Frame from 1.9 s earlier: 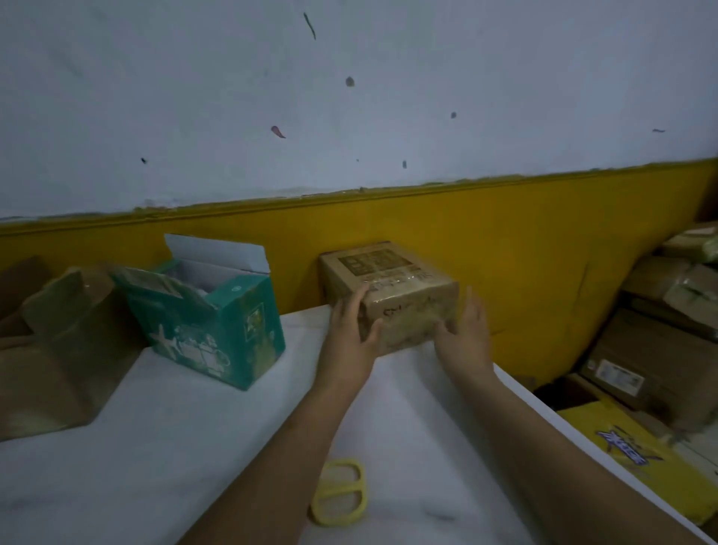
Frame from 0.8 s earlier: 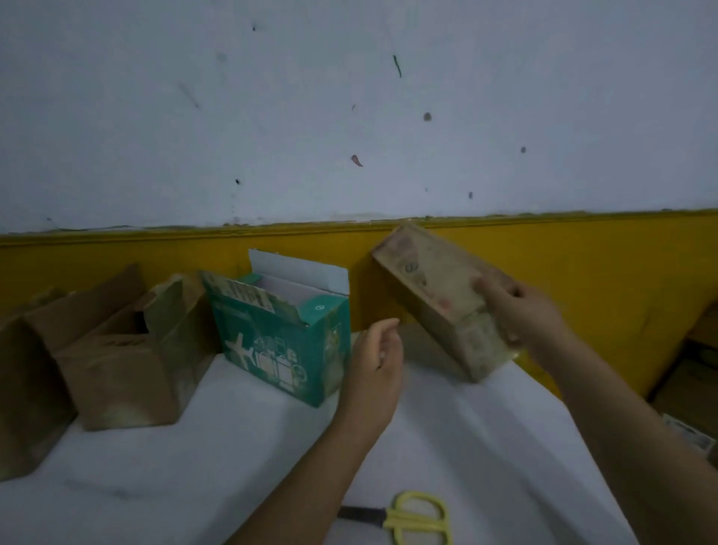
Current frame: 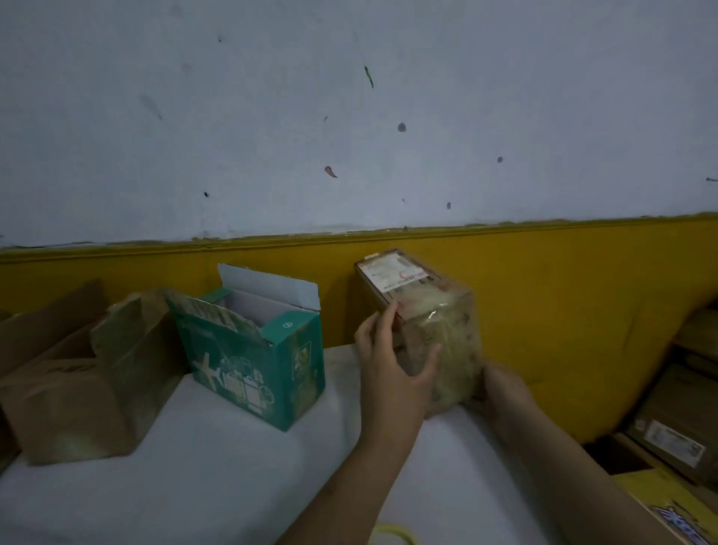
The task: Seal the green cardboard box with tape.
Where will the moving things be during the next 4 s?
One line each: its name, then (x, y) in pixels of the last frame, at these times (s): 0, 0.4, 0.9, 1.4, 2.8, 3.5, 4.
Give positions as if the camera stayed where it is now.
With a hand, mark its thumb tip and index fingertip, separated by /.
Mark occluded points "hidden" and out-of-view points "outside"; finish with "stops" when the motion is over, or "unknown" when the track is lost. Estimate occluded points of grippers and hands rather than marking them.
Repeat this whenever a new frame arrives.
green cardboard box with airplane print: (252, 354) (252, 354) (268, 367) (202, 489) (66, 511) stops
left hand: (441, 345)/(396, 295) (400, 326)/(391, 293) (127, 373)/(120, 345) outside unknown
right hand: (474, 350)/(453, 361) (508, 288)/(510, 270) (300, 308)/(306, 336) (228, 377)/(235, 398) unknown

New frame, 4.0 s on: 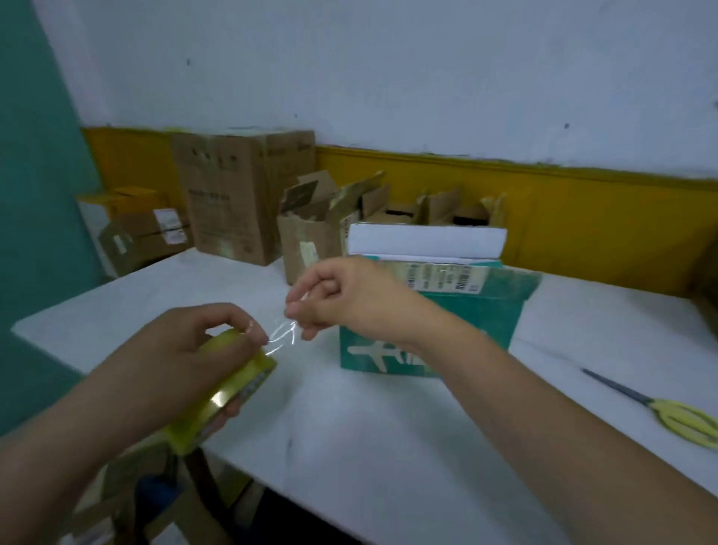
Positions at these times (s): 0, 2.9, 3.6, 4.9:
green cardboard box with airplane print: (443, 303) (427, 314) (429, 309) (428, 299)
roll of yellowish clear tape: (221, 390) (475, 401) (429, 366) (439, 361)
left hand: (266, 320)/(270, 331) (448, 306)/(445, 302) (443, 311)/(436, 287) (466, 308)/(439, 305)
right hand: (282, 311)/(288, 301) (481, 308)/(468, 280) (437, 271)/(442, 277) (444, 325)/(437, 368)

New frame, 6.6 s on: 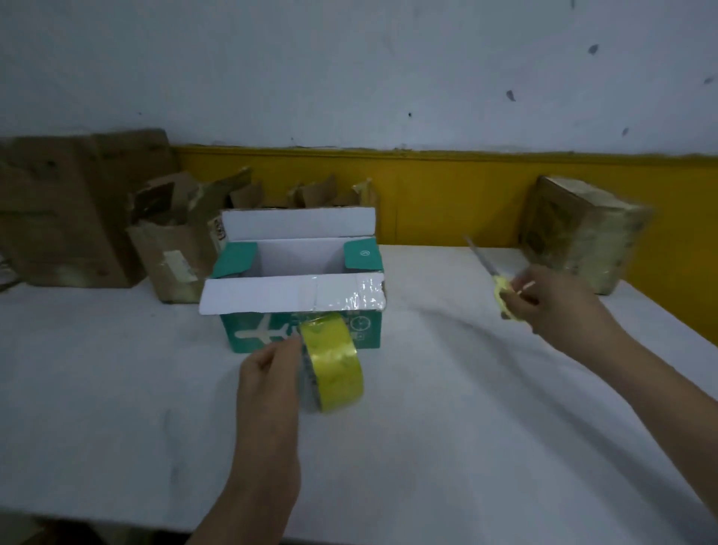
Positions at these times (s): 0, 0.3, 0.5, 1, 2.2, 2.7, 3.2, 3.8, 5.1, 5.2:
green cardboard box with airplane print: (301, 290) (301, 290) (301, 290) (301, 290) (300, 271) stops
roll of yellowish clear tape: (331, 362) (329, 358) (322, 350) (335, 329) (320, 318) (327, 332) (319, 333) (318, 335) (307, 335) (306, 335)
yellow-handled scissors: (500, 285) (344, 278) (354, 299) (355, 261) (291, 242) (310, 206) (344, 166) (344, 283) (392, 355) (392, 355)
left hand: (288, 336)/(289, 341) (332, 314)/(299, 294) (329, 308)/(310, 287) (340, 300)/(318, 270) (328, 257)/(308, 249) (319, 272)/(305, 277) (317, 275)/(307, 281) (323, 286)/(325, 293) (311, 295)/(309, 290) (309, 296)/(309, 290)
right hand: (498, 291)/(509, 295) (356, 293)/(353, 271) (368, 313)/(355, 277) (354, 275)/(356, 266) (301, 251)/(314, 249) (299, 238)/(306, 240) (333, 181)/(356, 197) (320, 293)/(381, 313) (310, 248)/(323, 217) (306, 249)/(326, 214)

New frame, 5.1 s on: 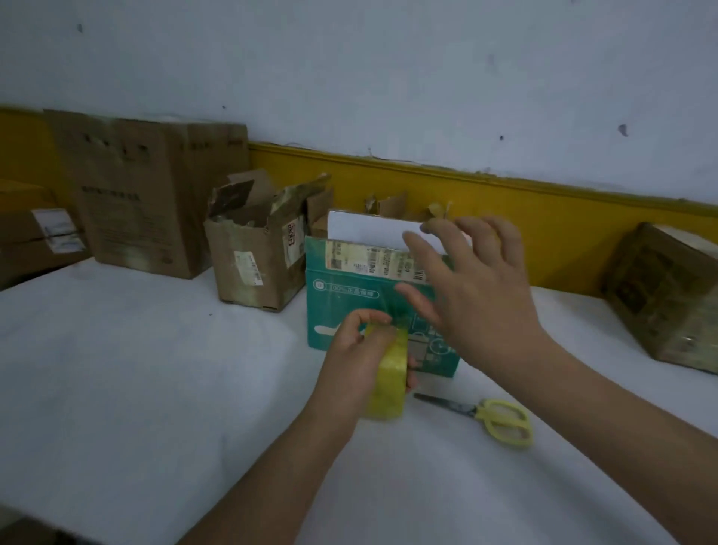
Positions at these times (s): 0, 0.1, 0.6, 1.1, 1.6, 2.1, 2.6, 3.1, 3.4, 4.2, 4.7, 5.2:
green cardboard box with airplane print: (381, 298) (384, 298) (395, 292) (395, 292) (395, 292) (395, 292) (394, 310) (395, 313) (391, 311) (391, 317) (389, 314) (396, 319)
roll of yellowish clear tape: (385, 373) (383, 373) (359, 371) outside outside outside stops
left hand: (395, 328)/(393, 322) (393, 329)/(392, 321) (366, 338)/(371, 323) (111, 537)/(66, 450) (144, 538)/(95, 464) (175, 458)/(113, 411) (401, 262)/(403, 235) (424, 283)/(427, 270) (424, 292)/(430, 274) (380, 256)/(384, 252) (406, 297)/(410, 266) (375, 289)/(371, 236)
right hand: (408, 278)/(423, 244) (395, 275)/(418, 238) (359, 320)/(362, 313) (107, 468)/(134, 474) (144, 504)/(177, 487) (140, 536)/(168, 444) (420, 269)/(424, 245) (452, 274)/(435, 255) (460, 246)/(455, 223) (448, 268)/(427, 271) (457, 291)/(430, 264) (455, 299)/(441, 263)

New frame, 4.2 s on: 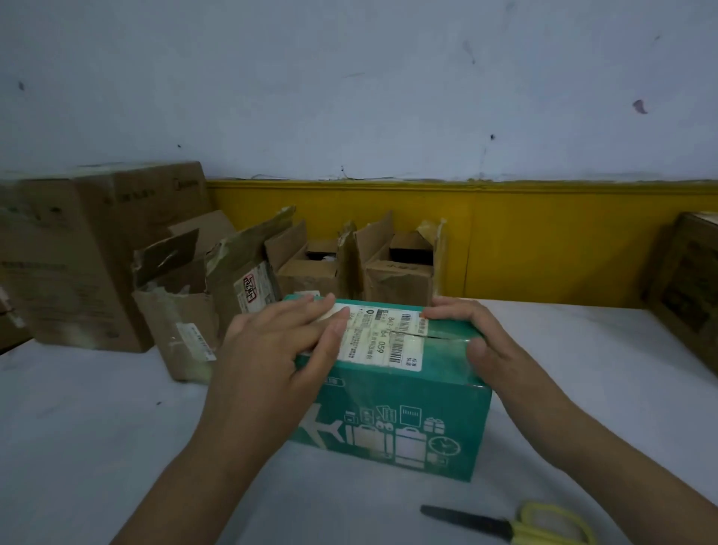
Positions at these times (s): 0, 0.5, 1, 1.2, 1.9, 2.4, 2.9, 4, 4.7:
green cardboard box with airplane print: (381, 382) (376, 383) (387, 388) (410, 396) (421, 378) (398, 384) stops
roll of yellowish clear tape: outside outside outside outside outside outside outside (448, 291) (416, 296)
left hand: (344, 322)/(354, 309) (386, 379)/(390, 327) (342, 371)/(333, 291) (350, 374)/(346, 310) (365, 396)/(343, 296) outside outside (444, 276)/(435, 286) (413, 288)/(422, 278)
right hand: (438, 334)/(414, 331) (453, 386)/(413, 329) (455, 380)/(430, 324) (486, 368)/(456, 320) (475, 363)/(449, 295) outside outside (533, 265)/(529, 275) (519, 297)/(519, 320)

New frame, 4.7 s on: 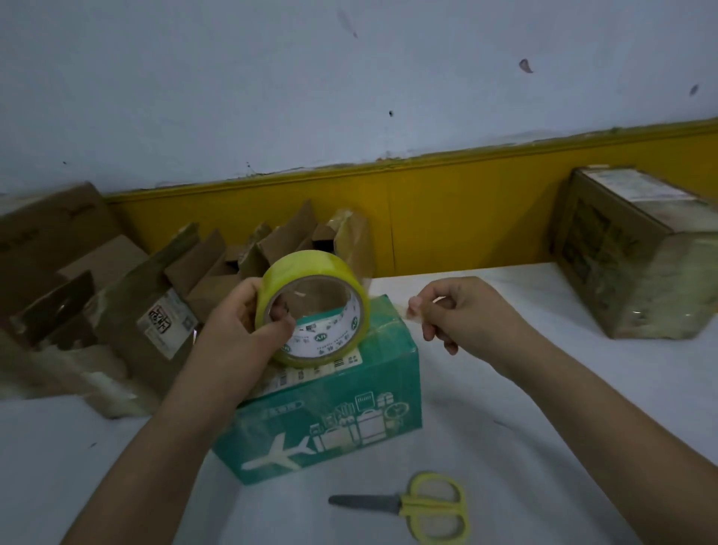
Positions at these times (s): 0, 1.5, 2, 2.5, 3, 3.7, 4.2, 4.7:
green cardboard box with airplane print: (323, 399) (325, 379) (285, 406) (348, 347) (389, 311) (389, 305) stops
roll of yellowish clear tape: (313, 308) (134, 413) (180, 421) (319, 432) (390, 398) (383, 403) (389, 404) (392, 402)
yellow-handled scissors: (408, 506) (408, 506) (408, 506) (408, 506) (408, 506) (445, 509) (480, 389) (443, 361)
left hand: (296, 311)/(298, 305) (152, 365)/(215, 324) (170, 394)/(201, 327) (311, 377)/(333, 373) (386, 338)/(349, 331) (388, 360)/(391, 356) stops
right hand: (406, 294)/(408, 316) (350, 281)/(367, 295) (196, 395)/(228, 314) (355, 360)/(313, 335) (391, 322)/(397, 267) (466, 514)/(468, 500) (477, 402)/(486, 414) (442, 388)/(454, 381)

